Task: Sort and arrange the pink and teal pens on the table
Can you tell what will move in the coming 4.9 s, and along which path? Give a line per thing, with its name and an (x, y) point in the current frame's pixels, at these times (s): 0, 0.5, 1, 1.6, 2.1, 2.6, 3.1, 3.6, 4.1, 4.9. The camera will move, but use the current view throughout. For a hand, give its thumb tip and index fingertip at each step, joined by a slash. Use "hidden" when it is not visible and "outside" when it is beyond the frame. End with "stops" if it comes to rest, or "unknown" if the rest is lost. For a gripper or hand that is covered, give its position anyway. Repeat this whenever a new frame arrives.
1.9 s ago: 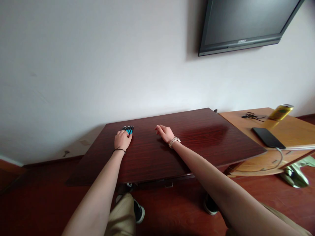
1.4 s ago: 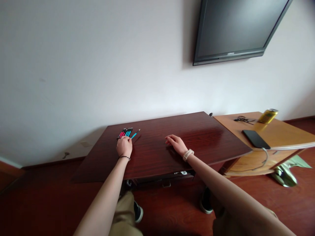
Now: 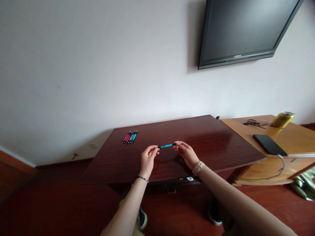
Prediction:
teal pen: (167, 146) (167, 145) (168, 145) (167, 145) (168, 145) (163, 142) (134, 138) (136, 138) stops
left hand: (157, 149)/(157, 148) (156, 148)/(156, 146) (158, 148)/(158, 147) (157, 147)/(157, 146) (156, 147)/(157, 146) (151, 145)/(152, 144) (131, 143)/(131, 142) (131, 144)/(131, 144) (127, 142)/(122, 140) (125, 142)/(125, 141)

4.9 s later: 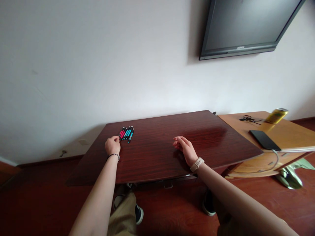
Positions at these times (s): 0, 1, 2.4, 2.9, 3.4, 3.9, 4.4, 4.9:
left hand: (118, 139)/(119, 138) (127, 142)/(134, 138) (125, 138)/(129, 134) stops

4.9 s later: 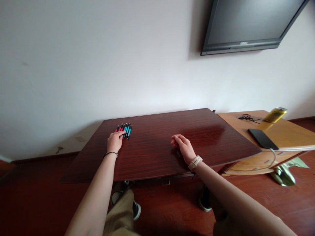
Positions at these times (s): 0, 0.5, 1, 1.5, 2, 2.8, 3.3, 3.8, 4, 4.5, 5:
left hand: (122, 135)/(126, 132) (122, 137)/(126, 132) (123, 136)/(126, 132) (119, 137)/(124, 130) (114, 139)/(116, 130) (125, 136)/(127, 132) (125, 136)/(128, 132) (126, 135)/(130, 134) (127, 135)/(129, 134) (127, 137)/(130, 133) (131, 136)/(132, 133)

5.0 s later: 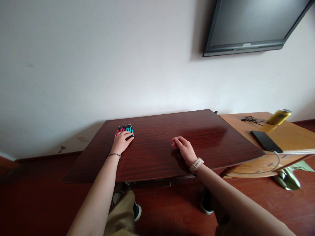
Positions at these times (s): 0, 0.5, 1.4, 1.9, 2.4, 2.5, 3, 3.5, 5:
left hand: (133, 137)/(134, 134) (126, 137)/(129, 131) (128, 135)/(130, 132) (128, 135)/(130, 133) (125, 137)/(129, 133) (124, 137)/(129, 133) (124, 136)/(129, 133) (128, 137)/(130, 132) (134, 134)/(136, 132)

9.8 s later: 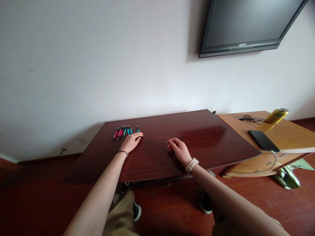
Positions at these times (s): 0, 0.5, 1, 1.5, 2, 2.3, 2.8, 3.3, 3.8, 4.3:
pink pen: (116, 134) (116, 134) (116, 134) (116, 134) (116, 134) (115, 134) (163, 145) (161, 149) stops
left hand: (141, 137)/(144, 137) (140, 138)/(144, 135) (115, 137)/(114, 131) (115, 140)/(114, 136) (111, 139)/(110, 135) (111, 140)/(109, 137) (153, 146)/(153, 142) (153, 148)/(153, 145) (149, 149)/(149, 146) (149, 149)/(150, 147)
right hand: (170, 141)/(168, 144) (170, 141)/(168, 144) (170, 141)/(168, 144) (170, 142)/(168, 144) (171, 142)/(169, 144) (171, 142)/(169, 145) (174, 142)/(174, 139) (172, 145)/(172, 145) stops

